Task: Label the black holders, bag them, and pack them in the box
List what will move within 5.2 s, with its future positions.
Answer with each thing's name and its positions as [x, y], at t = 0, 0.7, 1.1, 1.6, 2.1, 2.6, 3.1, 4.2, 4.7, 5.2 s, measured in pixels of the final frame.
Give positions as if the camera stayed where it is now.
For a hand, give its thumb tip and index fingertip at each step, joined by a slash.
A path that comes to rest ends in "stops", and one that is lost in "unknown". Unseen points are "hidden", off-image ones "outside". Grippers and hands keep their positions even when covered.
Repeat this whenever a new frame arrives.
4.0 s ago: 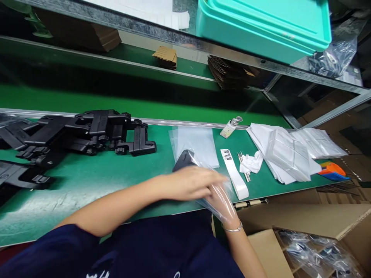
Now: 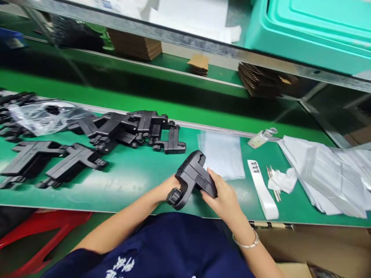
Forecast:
black plastic holder: [193, 178] [204, 181] [212, 182] [211, 187] [199, 188] [197, 194] [196, 182] hidden [211, 174] [213, 188]
left hand: [192, 179]/[197, 169] [200, 181]/[196, 166] [202, 189]/[202, 170] [198, 195]/[203, 177] [192, 179]/[190, 168] [193, 206]/[194, 184] [191, 173]/[187, 164] unknown
right hand: [203, 189]/[206, 167] [229, 184]/[223, 184] [224, 195]/[226, 180] [222, 196]/[226, 180] [226, 198]/[225, 183] [230, 188]/[225, 198] [226, 187]/[221, 186] [216, 190]/[204, 183] [220, 175]/[218, 165] [219, 180]/[204, 179]

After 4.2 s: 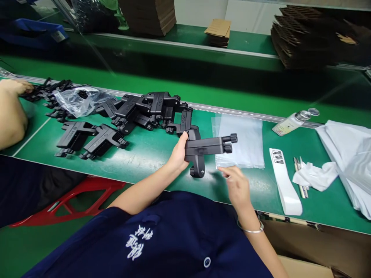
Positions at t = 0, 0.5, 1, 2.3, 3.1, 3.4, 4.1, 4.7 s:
black plastic holder: hidden [223, 160] [225, 175] [208, 168] [206, 150] stops
white label backing strip: [285, 181] [285, 181] [285, 181] [285, 181] [285, 181] [285, 181] [269, 184] [277, 195]
metal tweezers: [300, 177] [300, 177] [300, 177] [300, 177] [300, 177] [280, 167] [283, 167] [284, 180]
small barcode label: hidden hidden hidden hidden hidden [274, 160] [274, 161] [277, 174]
right hand: [227, 177]/[215, 168] [234, 161]/[232, 151] [232, 167]/[216, 164] [214, 182]/[221, 173] [281, 174]/[284, 171] [275, 163]/[273, 166] [284, 167]/[277, 168] [289, 184]/[284, 183]

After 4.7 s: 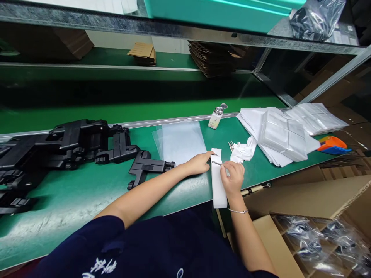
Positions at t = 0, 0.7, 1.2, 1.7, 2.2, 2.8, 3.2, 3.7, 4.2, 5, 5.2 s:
black plastic holder: [147, 168] [159, 176] [157, 177] [156, 177] [156, 177] [155, 176] [157, 177] [159, 177] [166, 176] [184, 171] [183, 171]
white label backing strip: [218, 178] [218, 163] stops
metal tweezers: [219, 164] [168, 165] [162, 170] [162, 170] [162, 171] [166, 170] [171, 171] [170, 171] hidden hidden hidden
small barcode label: [213, 161] [162, 172] [157, 175] [157, 175] [157, 175] [157, 175] [156, 176] [159, 176] [168, 178] [186, 175] [185, 176]
left hand: [209, 166]/[218, 156] [148, 174]/[154, 163] [146, 175]/[152, 165] [145, 175]/[152, 165] [146, 175]/[152, 165] [150, 187]/[157, 179] [150, 190]/[158, 181] [157, 187]/[162, 178] [144, 157]/[151, 158] [175, 161]/[183, 143] [176, 162]/[183, 145]
right hand: [222, 166]/[220, 166] [168, 165]/[170, 170] [160, 169]/[162, 175] [160, 170]/[162, 175] [160, 170]/[162, 174] [163, 172]/[162, 167] [168, 176]/[161, 165] [168, 176]/[161, 166] [180, 184]/[169, 176] [199, 185]/[200, 175] [198, 186]/[187, 177]

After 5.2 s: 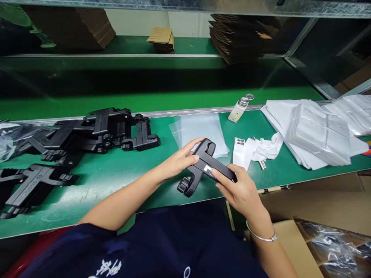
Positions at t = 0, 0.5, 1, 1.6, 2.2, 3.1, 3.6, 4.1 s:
black plastic holder: [206, 165] [223, 164] [251, 175] [214, 181] [206, 173] [215, 169] [240, 175] [201, 184]
small barcode label: [209, 171] hidden hidden [218, 188] [208, 181] [219, 172] [244, 176] [205, 184]
clear plastic bag: [202, 135] [202, 135] [203, 155] [202, 146] [203, 143] [203, 143] [205, 146] [205, 153]
left hand: [202, 156]/[207, 138] [203, 149]/[203, 141] [206, 182]/[213, 167] [195, 160]/[196, 163] [204, 175]/[206, 144] [198, 151]/[202, 142] [207, 161]/[210, 150] [196, 156]/[196, 160]
right hand: [221, 181]/[211, 171] [234, 170]/[226, 159] [261, 188]/[259, 171] [230, 196]/[226, 193] [219, 188]/[215, 183] [225, 181]/[228, 165] [248, 189]/[255, 177] [213, 192]/[212, 179]

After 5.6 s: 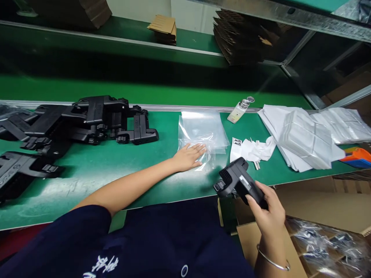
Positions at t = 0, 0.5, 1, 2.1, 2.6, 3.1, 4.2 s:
black plastic holder: [241, 181] [201, 180] [201, 167] [192, 170] hidden hidden [189, 174]
small barcode label: [245, 183] [205, 180] [201, 169] [193, 174] hidden hidden [192, 181]
clear plastic bag: [200, 151] [201, 152] [176, 155] [171, 152] [174, 156] [170, 152] [174, 151]
left hand: [201, 168]/[206, 154] [195, 157]/[195, 158] [198, 158]/[204, 153] [193, 168]/[191, 150] [184, 165]/[190, 153] [186, 159]/[193, 148] [182, 174]/[186, 146]
right hand: [248, 195]/[254, 184] [211, 189]/[213, 178] [207, 179]/[207, 172] [197, 182]/[200, 174] unknown

